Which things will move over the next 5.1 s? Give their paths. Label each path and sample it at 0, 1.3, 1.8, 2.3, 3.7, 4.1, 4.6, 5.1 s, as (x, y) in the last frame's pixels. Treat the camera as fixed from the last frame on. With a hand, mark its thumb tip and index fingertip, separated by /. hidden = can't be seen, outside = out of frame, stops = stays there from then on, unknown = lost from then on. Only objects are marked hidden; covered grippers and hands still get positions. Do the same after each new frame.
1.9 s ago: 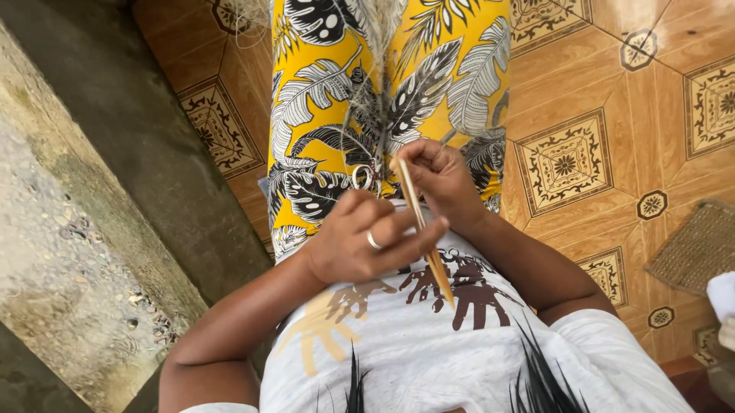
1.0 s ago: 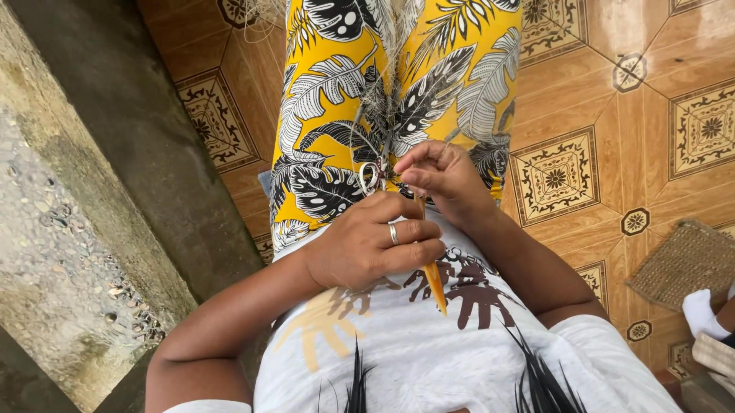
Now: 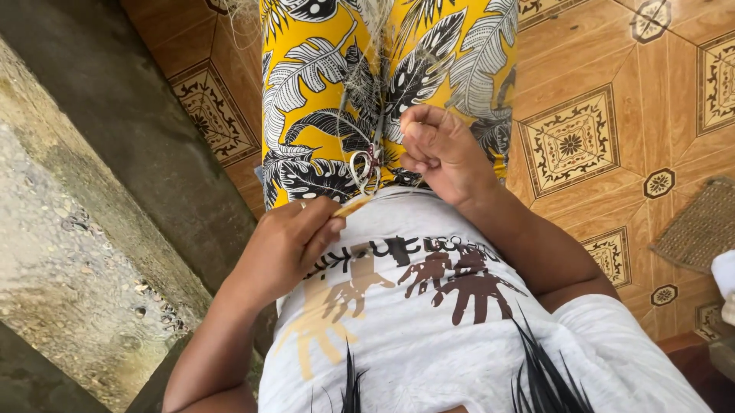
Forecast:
yellow-orange netting needle: (338, 213) (306, 205) (292, 201) (345, 140) (398, 125) (376, 128) (352, 140) (313, 136)
left hand: (336, 226)/(337, 224) (310, 216)/(296, 213) (289, 215)/(276, 218) (360, 155)/(367, 139) (381, 147)/(380, 130) (391, 158)/(390, 155) (383, 177)/(375, 172) (349, 172)/(342, 170)
right hand: (406, 130)/(399, 123) (407, 130)/(402, 123) (405, 131)/(402, 123) (394, 154)/(391, 150) (406, 153)/(405, 147) (398, 150)/(398, 143) (409, 140)/(394, 123) (389, 179)/(423, 185)

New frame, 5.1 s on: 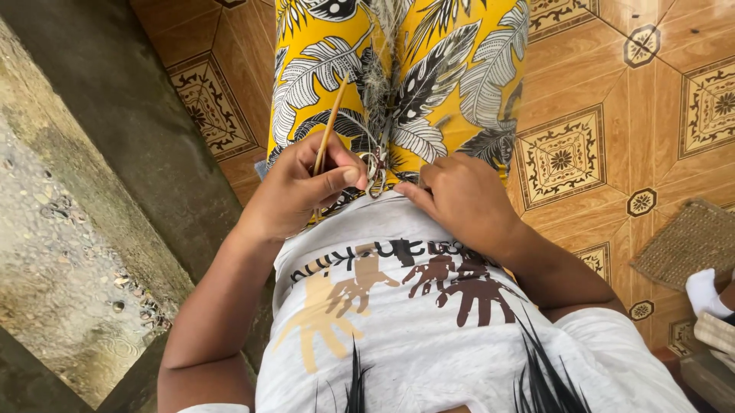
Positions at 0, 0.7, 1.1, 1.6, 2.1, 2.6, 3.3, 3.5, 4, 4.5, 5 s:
yellow-orange netting needle: (327, 135) (341, 139) (338, 137) (320, 129) (296, 141) (303, 67) (348, 111) (344, 125) (330, 122) (324, 101) (343, 132)
translucent nylon fishing net: (377, 89) (361, 84) (363, 85) (367, 94) (370, 96) (380, 102) stops
left hand: (361, 173)/(353, 170) (371, 185)/(362, 178) (369, 183)/(364, 175) (355, 184)/(356, 144) (336, 158)/(342, 158) (355, 87)/(374, 97) (380, 142)/(376, 118) (362, 135)/(366, 129) (351, 137)/(351, 133) (395, 138)/(397, 129) (414, 167)/(411, 150)
right hand: (397, 182)/(428, 190) (370, 170)/(359, 170) (376, 154)/(371, 161) (393, 139)/(390, 142) (407, 145)/(407, 145) (439, 78)/(436, 81) (427, 109)/(427, 107) (424, 115)/(424, 112) (439, 106)/(439, 104) (416, 154)/(420, 155) (409, 153)/(406, 148)

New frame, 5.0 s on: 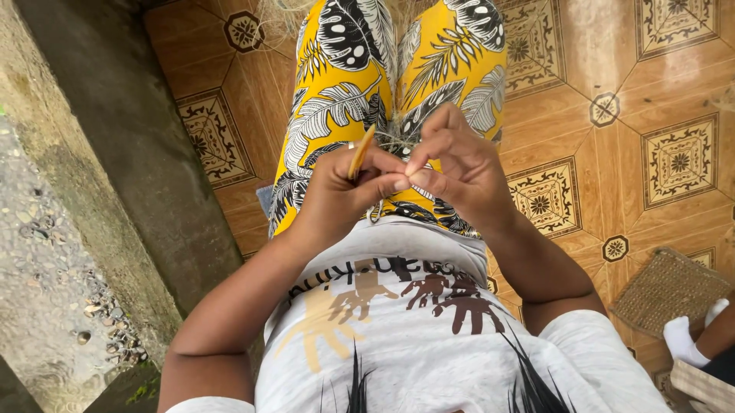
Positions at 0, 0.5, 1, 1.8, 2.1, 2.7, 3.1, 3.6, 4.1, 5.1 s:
yellow-orange netting needle: (359, 156) (306, 147) (365, 168) (359, 166) (348, 144) (344, 153) (352, 156) (348, 182) (322, 159) (365, 162)
translucent nylon fishing net: (394, 133) (381, 123) (384, 131) (384, 135) (383, 143) (388, 141) (390, 139) (391, 136) stops
left hand: (418, 188)/(416, 174) (370, 164)/(370, 156) (393, 193)/(389, 185) (397, 179)/(393, 177) (395, 190)/(393, 186) (401, 182)/(395, 175) (406, 184)/(402, 174) (390, 179)/(386, 175) (373, 185)/(373, 183) (417, 174)/(418, 166)
right hand: (415, 177)/(412, 172) (384, 157)/(368, 152) (398, 190)/(393, 191) (400, 180)/(399, 186) (407, 166)/(400, 162) (399, 179)/(406, 175) (418, 185)/(421, 183) (444, 164)/(448, 163) (435, 138)/(438, 144) (437, 159)/(416, 144)

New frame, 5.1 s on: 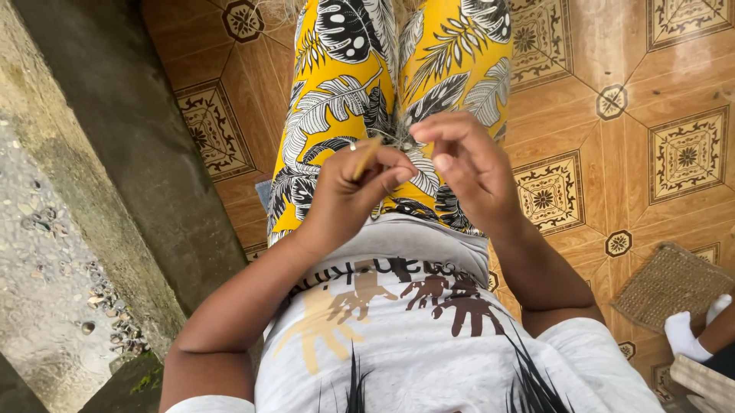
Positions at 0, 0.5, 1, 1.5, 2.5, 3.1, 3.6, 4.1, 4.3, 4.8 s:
yellow-orange netting needle: (364, 161) (339, 153) (349, 150) (348, 152) (365, 138) (378, 148) (345, 145) (339, 129) (336, 128) (333, 126)
left hand: (418, 174)/(419, 166) (398, 172)/(395, 162) (402, 170)/(403, 164) (395, 162)/(395, 156) (412, 167)/(411, 164) (418, 175)/(416, 168) (389, 162)/(391, 155) (368, 150)/(376, 159) (369, 154)/(373, 162) (371, 149)/(378, 158)
right hand: (439, 159)/(417, 142) (404, 173)/(396, 155) (424, 163)/(432, 174) (417, 157)/(399, 156) (422, 172)/(399, 145) (417, 164)/(412, 164) (457, 152)/(456, 154) (463, 164)/(472, 164) (456, 159)/(463, 163) (444, 164)/(444, 168)

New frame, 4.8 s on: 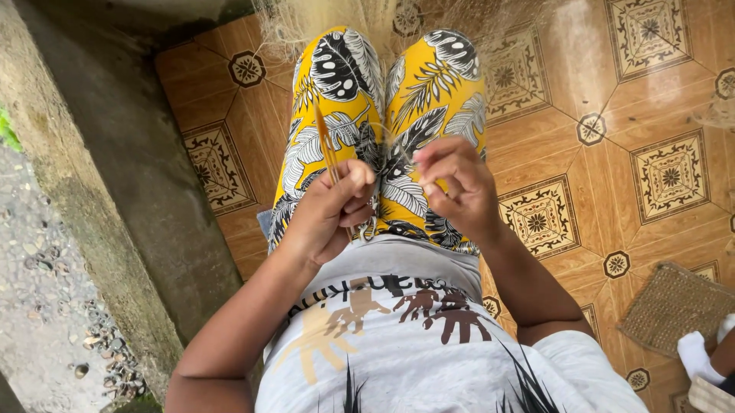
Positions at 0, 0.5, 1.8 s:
yellow-orange netting needle: (328, 155) (379, 159) (341, 152)
left hand: (362, 173)/(368, 181) (422, 182)/(422, 175) (379, 173)/(386, 178)
right hand: (428, 184)/(428, 188) (423, 188)/(425, 192) (405, 176)/(397, 141)

